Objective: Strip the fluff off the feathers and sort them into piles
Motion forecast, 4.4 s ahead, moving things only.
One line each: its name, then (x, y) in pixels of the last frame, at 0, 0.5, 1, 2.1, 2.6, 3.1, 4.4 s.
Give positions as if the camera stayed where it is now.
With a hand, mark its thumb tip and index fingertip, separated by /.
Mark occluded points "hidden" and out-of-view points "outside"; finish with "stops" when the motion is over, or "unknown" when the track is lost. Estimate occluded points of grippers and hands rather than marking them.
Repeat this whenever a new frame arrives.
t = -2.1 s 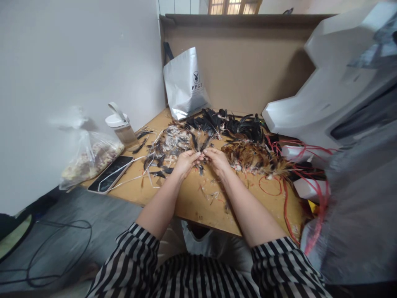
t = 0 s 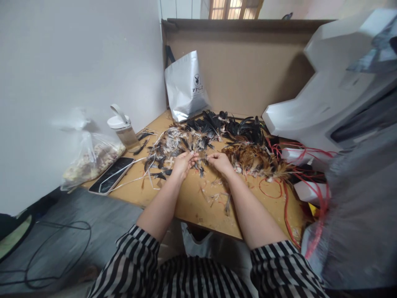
left hand: (194, 152)/(195, 154) (199, 155)/(200, 156) (200, 155)/(199, 158) (198, 154)/(198, 157) (197, 154)/(197, 156) (198, 155)/(197, 156) (202, 156)/(202, 157)

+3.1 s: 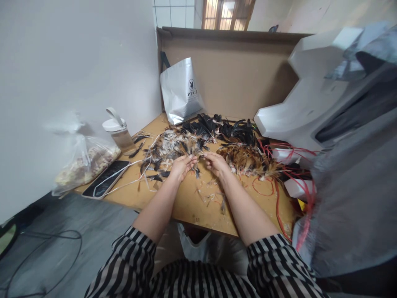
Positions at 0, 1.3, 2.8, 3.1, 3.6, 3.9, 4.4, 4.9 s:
bunch of brown and black feathers: (192, 148) (194, 150) (196, 151) (198, 151) (198, 153) (200, 153) stops
left hand: (193, 157)/(193, 158) (198, 157)/(198, 158) (200, 160)/(200, 161) (201, 161)/(202, 163) stops
right hand: (204, 156)/(204, 155) (202, 157)/(204, 158) (200, 157)/(202, 159) (201, 156)/(202, 159) (201, 159)/(203, 162) (199, 161)/(203, 164) (200, 159)/(203, 163) (200, 158)/(201, 160)

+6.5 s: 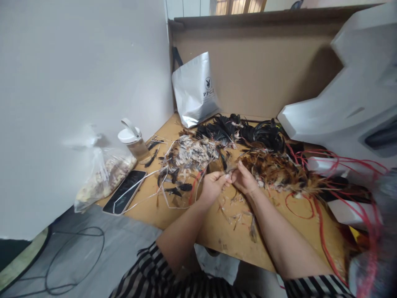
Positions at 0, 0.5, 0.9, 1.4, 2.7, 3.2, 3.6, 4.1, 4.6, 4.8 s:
bunch of brown and black feathers: (225, 163) (234, 168) (211, 188) (190, 197) (172, 193) (169, 193) (171, 189) (199, 186) (205, 184) (206, 184)
left hand: (228, 175)/(231, 180) (234, 179)/(236, 184) (209, 205)/(208, 214) (189, 214)/(190, 217) (179, 207)/(180, 211) (174, 207)/(177, 211) (178, 201)/(182, 199) (208, 199)/(208, 198) (211, 199)/(213, 199) (212, 199)/(213, 200)
right hand: (238, 162)/(230, 173) (232, 170)/(234, 173) (231, 168)/(226, 168) (223, 173)/(219, 175) (220, 174)/(217, 173) unknown

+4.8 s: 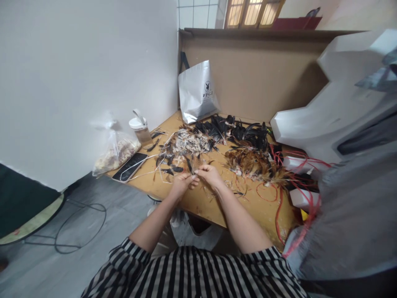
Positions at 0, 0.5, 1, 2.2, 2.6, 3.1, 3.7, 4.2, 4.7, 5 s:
bunch of brown and black feathers: (193, 165) (189, 164) (186, 163) (189, 160) (190, 160) (192, 163) (176, 156) (166, 158) (166, 158) (187, 149)
short red plastic string: (186, 168) (186, 168) (186, 168) (186, 168) (186, 168) (186, 168) (186, 168) (186, 168) (190, 159) (212, 157)
single dark feather: hidden (209, 162) (208, 166) (197, 158) hidden hidden hidden hidden hidden hidden
left hand: (195, 176)/(197, 179) (192, 174)/(195, 177) (188, 173)/(190, 173) (191, 169)/(193, 170) (193, 171)/(193, 173) (195, 173)/(195, 176) (181, 167)/(181, 168) (172, 167)/(173, 167) (172, 167)/(173, 167) (190, 161)/(191, 161)
right hand: (196, 172)/(198, 173) (199, 168)/(198, 168) (211, 167)/(213, 171) (195, 163)/(195, 165) (194, 163)/(195, 166) (199, 163)/(200, 166) (213, 158)/(214, 158) (190, 166)/(188, 166) (190, 154)/(190, 156) (213, 158)/(212, 160)

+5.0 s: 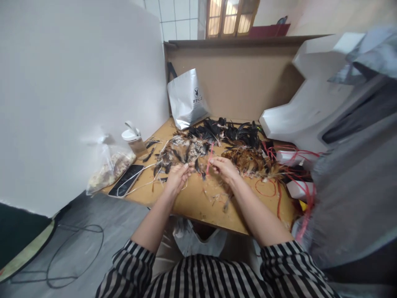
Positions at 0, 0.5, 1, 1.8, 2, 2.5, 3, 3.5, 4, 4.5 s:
bunch of brown and black feathers: (184, 156) (213, 157) (210, 156) (209, 157) (210, 158) (208, 156) (204, 155) (206, 155) stops
short red plastic string: (210, 160) (221, 160) (219, 159) (219, 165) (218, 165) (214, 168) (210, 164) (211, 164) stops
left hand: (188, 167)/(189, 167) (215, 166)/(216, 167) (213, 166)/(214, 167) (212, 167)/(213, 166) (213, 168)/(214, 168) (211, 166)/(211, 166) (208, 163)/(208, 162) (209, 163)/(209, 164) stops
right hand: (210, 161)/(210, 163) (219, 163)/(219, 164) (220, 164)/(218, 164) (220, 165)/(219, 166) (219, 165)/(219, 166) (218, 166)/(218, 167) (210, 172)/(210, 172) (213, 169)/(213, 169) stops

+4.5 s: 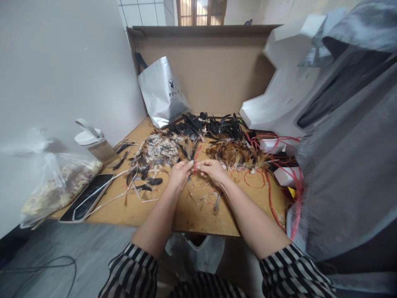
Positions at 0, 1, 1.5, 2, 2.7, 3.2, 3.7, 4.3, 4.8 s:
right hand: (197, 166)/(196, 167) (200, 162)/(199, 163) (198, 165)/(197, 166) (199, 166)/(198, 166) (198, 165)/(199, 166) (203, 160)/(203, 162) (200, 161)/(201, 163) (200, 161)/(200, 162) (204, 158)/(204, 160)

